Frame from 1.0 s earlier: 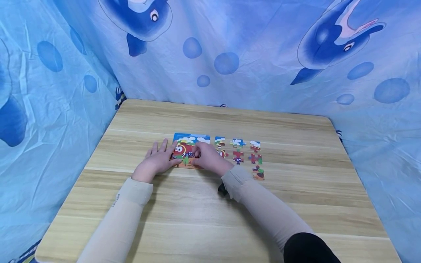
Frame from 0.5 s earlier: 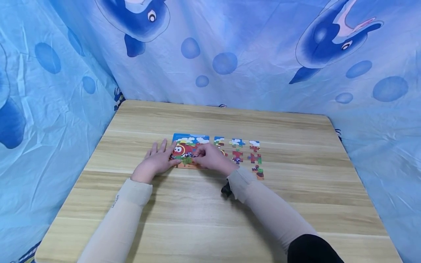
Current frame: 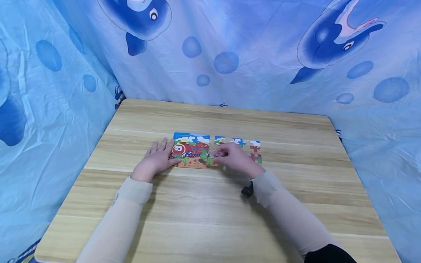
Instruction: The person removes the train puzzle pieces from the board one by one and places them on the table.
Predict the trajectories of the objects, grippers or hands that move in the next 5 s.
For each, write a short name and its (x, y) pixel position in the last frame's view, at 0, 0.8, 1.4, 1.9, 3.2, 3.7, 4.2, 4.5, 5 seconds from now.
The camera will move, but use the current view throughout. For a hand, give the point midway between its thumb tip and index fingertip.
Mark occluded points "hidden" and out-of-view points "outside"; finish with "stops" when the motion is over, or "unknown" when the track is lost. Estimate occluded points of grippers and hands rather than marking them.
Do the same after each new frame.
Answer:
puzzle piece with cactus, sand and train wheels: (209, 161) (237, 170) stops
right hand: (209, 160) (235, 168) (238, 171) (238, 170) (215, 154) (201, 153) (190, 152) (186, 153) (182, 155)

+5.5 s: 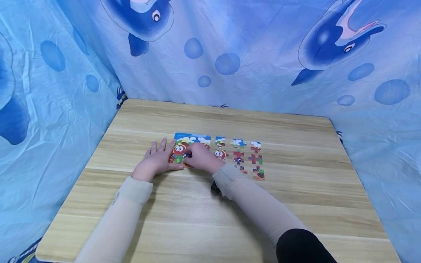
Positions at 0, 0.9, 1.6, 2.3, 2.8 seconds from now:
corner puzzle piece with green cactus: (179, 159) (179, 160) (190, 157) (218, 165) (219, 169)
right hand: (179, 160) (176, 156) (188, 152) (217, 161) (218, 167)

